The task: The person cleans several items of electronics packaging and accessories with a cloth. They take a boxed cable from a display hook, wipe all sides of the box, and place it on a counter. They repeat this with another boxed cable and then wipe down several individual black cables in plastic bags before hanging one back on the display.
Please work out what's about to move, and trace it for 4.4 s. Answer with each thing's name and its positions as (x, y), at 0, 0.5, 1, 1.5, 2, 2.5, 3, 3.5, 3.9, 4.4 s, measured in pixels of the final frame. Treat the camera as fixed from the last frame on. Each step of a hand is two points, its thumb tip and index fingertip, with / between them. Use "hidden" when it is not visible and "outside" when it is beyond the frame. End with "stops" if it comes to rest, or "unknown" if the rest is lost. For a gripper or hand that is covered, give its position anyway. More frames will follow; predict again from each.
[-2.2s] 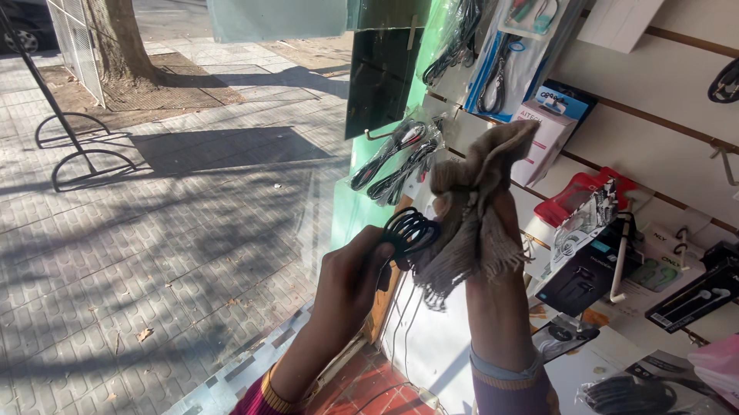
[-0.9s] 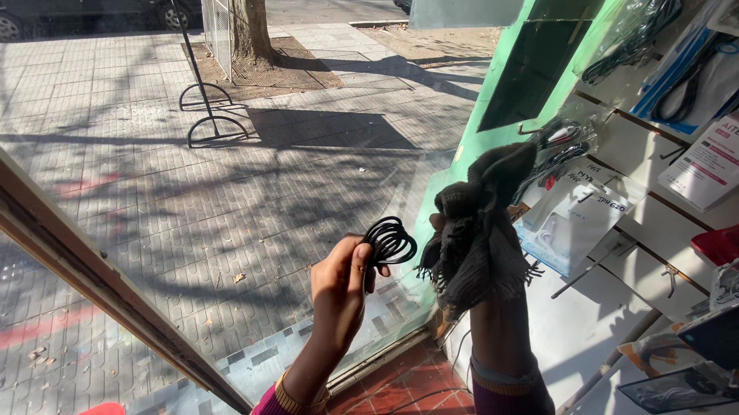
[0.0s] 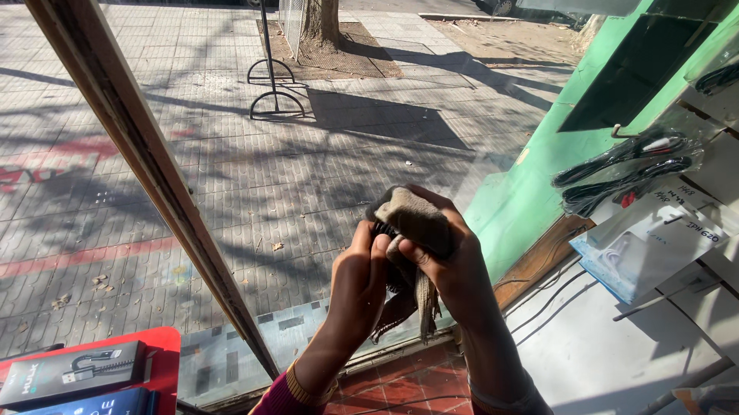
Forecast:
small coiled black cable: (385, 235) (372, 226) (371, 263) (379, 241) (355, 258) (377, 233) (383, 232) (368, 221) (377, 241) (398, 258)
gray-brown fringed cloth: (412, 242) (430, 222) (387, 229) (394, 251) (381, 235) (400, 238) (401, 223) (387, 236) (418, 198) (420, 258)
left hand: (374, 235)/(388, 254) (362, 234)/(372, 237) (379, 245)/(373, 243) (384, 249)/(379, 262) (374, 260)/(374, 259) (375, 252)/(373, 254) (381, 252)/(381, 255) (369, 256)/(368, 263) (360, 254)/(366, 258) (381, 259)/(388, 273)
right hand: (418, 224)/(418, 188) (411, 217)/(413, 205) (383, 230)/(391, 209) (385, 236)/(389, 225) (375, 242)/(356, 227) (388, 221)/(376, 225) (385, 223)/(385, 209) (382, 236)/(375, 228) (414, 162)/(415, 170) (405, 245)/(397, 236)

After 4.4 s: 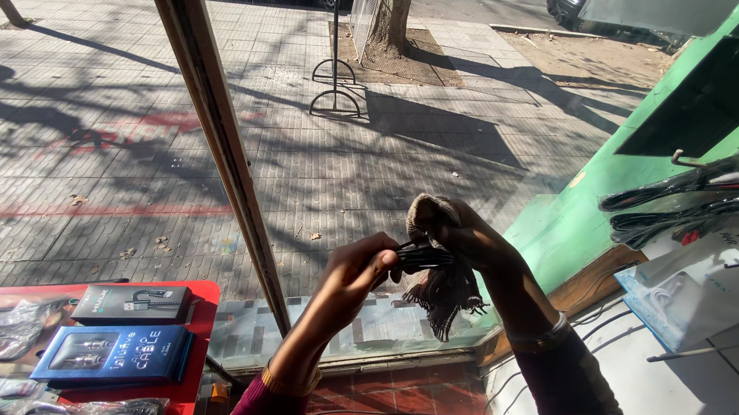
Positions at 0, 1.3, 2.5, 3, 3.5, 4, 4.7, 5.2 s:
small coiled black cable: (416, 255) (398, 243) (385, 238) (371, 238) (375, 233) (390, 242) (383, 261) (395, 295)
gray-brown fringed cloth: (439, 259) (405, 223) (398, 270) (408, 262) (403, 259) (408, 271) (413, 271) (435, 296)
left hand: (399, 252)/(404, 267) (388, 252)/(387, 257) (384, 254)/(382, 260) (365, 251)/(365, 258) (372, 248)/(373, 256) (393, 265)/(384, 261) (382, 261)/(383, 263) (375, 284)/(375, 296)
right hand: (426, 244)/(420, 235) (385, 244)/(386, 214) (386, 242)/(403, 241) (408, 267)/(420, 255) (407, 236)/(414, 232) (402, 268)/(421, 246) (403, 256)/(397, 243) (428, 277)/(414, 280)

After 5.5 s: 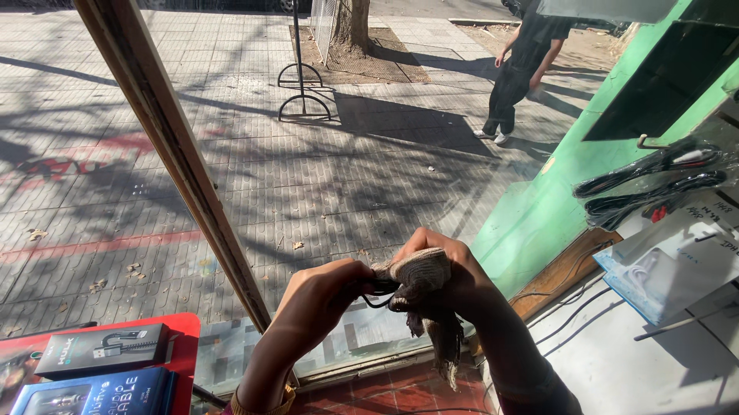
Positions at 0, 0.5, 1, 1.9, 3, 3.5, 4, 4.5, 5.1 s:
small coiled black cable: (380, 289) (346, 242) (334, 240) (355, 251) (365, 241) (365, 264) (350, 251) (372, 286) (354, 287)
gray-brown fringed cloth: (426, 288) (426, 239) (365, 271) (391, 245) (394, 235) (379, 237) (379, 239) (389, 250) (365, 263)
left hand: (368, 284)/(371, 285) (339, 235)/(354, 234) (334, 236)/(339, 229) (356, 251)/(343, 273) (353, 265)/(358, 271) (356, 267)/(360, 265) (342, 264)/(347, 281) (368, 287)/(370, 310) (355, 311)/(367, 326)
right hand: (408, 294)/(409, 271) (426, 232)/(435, 219) (366, 265)/(356, 246) (364, 244)/(370, 227) (378, 227)/(380, 220) (347, 243)/(356, 232) (340, 248)/(348, 238) (376, 255)/(371, 256) (363, 273)/(373, 279)

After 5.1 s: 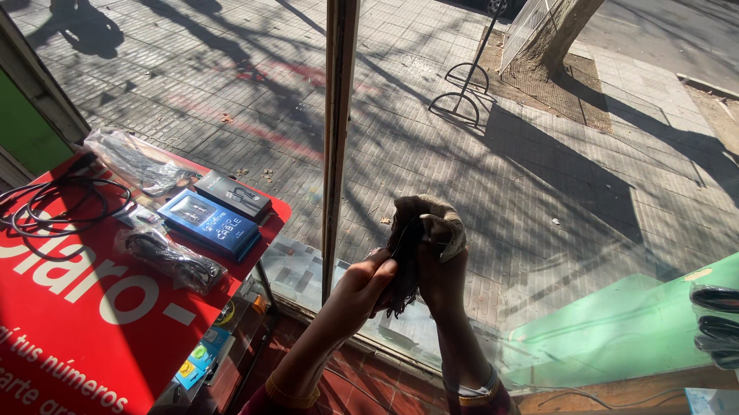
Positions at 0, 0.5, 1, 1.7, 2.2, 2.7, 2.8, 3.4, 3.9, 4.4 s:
small coiled black cable: (403, 244) (370, 231) (359, 227) (343, 219) (363, 252) (357, 230) (346, 233) (337, 231) (313, 239) (247, 273)
gray-brown fringed cloth: (425, 237) (394, 227) (347, 237) (371, 250) (391, 237) (393, 220) (360, 226) (379, 212) (339, 234) (302, 266)
left hand: (394, 263)/(396, 280) (358, 251)/(354, 259) (339, 265)/(340, 275) (325, 242)/(319, 244) (355, 265)/(343, 259) (334, 248)/(321, 249) (332, 245)/(326, 240) (316, 245)/(311, 245) (291, 250)/(285, 252) (244, 278)/(225, 290)
right hand: (419, 245)/(424, 254) (389, 231)/(390, 210) (339, 239)/(331, 234) (369, 240)/(376, 260) (369, 228)/(373, 227) (403, 198)/(381, 193) (372, 211)/(371, 180) (408, 177)/(392, 175) (317, 212)/(319, 203) (282, 270)/(274, 251)

